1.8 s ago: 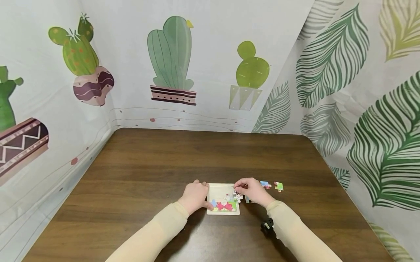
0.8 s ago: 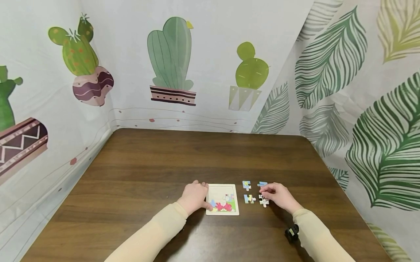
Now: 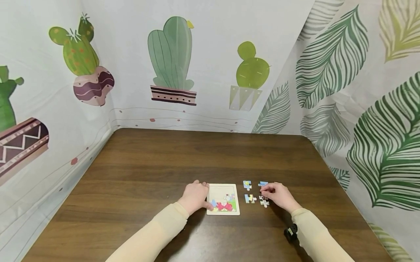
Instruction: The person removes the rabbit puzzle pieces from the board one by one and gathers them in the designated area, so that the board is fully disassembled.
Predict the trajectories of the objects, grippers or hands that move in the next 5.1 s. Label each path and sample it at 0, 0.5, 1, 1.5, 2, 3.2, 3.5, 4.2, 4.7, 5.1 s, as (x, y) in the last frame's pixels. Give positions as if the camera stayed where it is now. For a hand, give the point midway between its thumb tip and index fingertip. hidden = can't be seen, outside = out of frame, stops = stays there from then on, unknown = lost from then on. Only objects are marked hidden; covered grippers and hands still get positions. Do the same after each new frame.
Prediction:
white, blue and green edge puzzle piece: (231, 198) (231, 198) (231, 198) (231, 198) (230, 198) (230, 198) (230, 198) (231, 198) (235, 197) (252, 196)
right hand: (263, 194) (253, 192) (238, 195) (231, 197) (230, 200) (230, 200) (231, 199) (231, 199) (237, 194) (253, 192)

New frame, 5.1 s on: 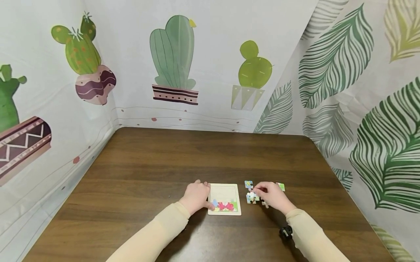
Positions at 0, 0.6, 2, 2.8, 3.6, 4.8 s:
white, blue and green edge puzzle piece: (253, 196) (272, 199) (281, 202) stops
right hand: (255, 193) (274, 196) (281, 199) (282, 196) (250, 195) (216, 203)

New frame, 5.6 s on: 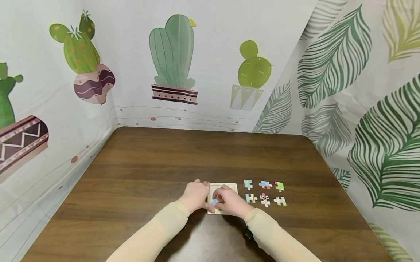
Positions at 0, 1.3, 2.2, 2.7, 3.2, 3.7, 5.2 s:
blue and yellow corner puzzle piece: (215, 205) (215, 204) (239, 211) (255, 213) (255, 213) (255, 213) hidden
right hand: (216, 203) (217, 199) (239, 205) (255, 208) (255, 208) (255, 208) (225, 207)

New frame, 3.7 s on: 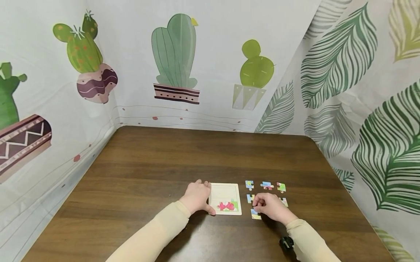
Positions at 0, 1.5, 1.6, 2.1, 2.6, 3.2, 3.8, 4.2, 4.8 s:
red-pink edge puzzle piece: (224, 207) (223, 207) (223, 207) (223, 207) (223, 207) (224, 207) (224, 205) (231, 204) (252, 206)
right hand: (256, 209) (226, 207) (226, 207) (226, 208) (227, 209) (227, 207) (228, 202) (235, 201) (255, 202)

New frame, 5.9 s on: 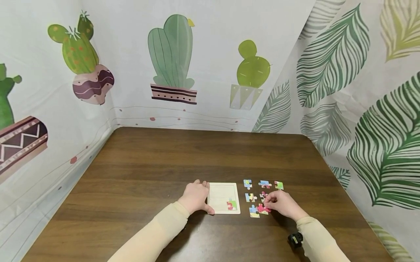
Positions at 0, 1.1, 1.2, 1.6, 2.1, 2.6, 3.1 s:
green and pink corner puzzle piece: (232, 206) (232, 206) (232, 206) (232, 205) (232, 205) (233, 206) (243, 204)
right hand: (266, 207) (239, 200) (236, 200) (232, 204) (233, 205) (234, 200) (245, 199)

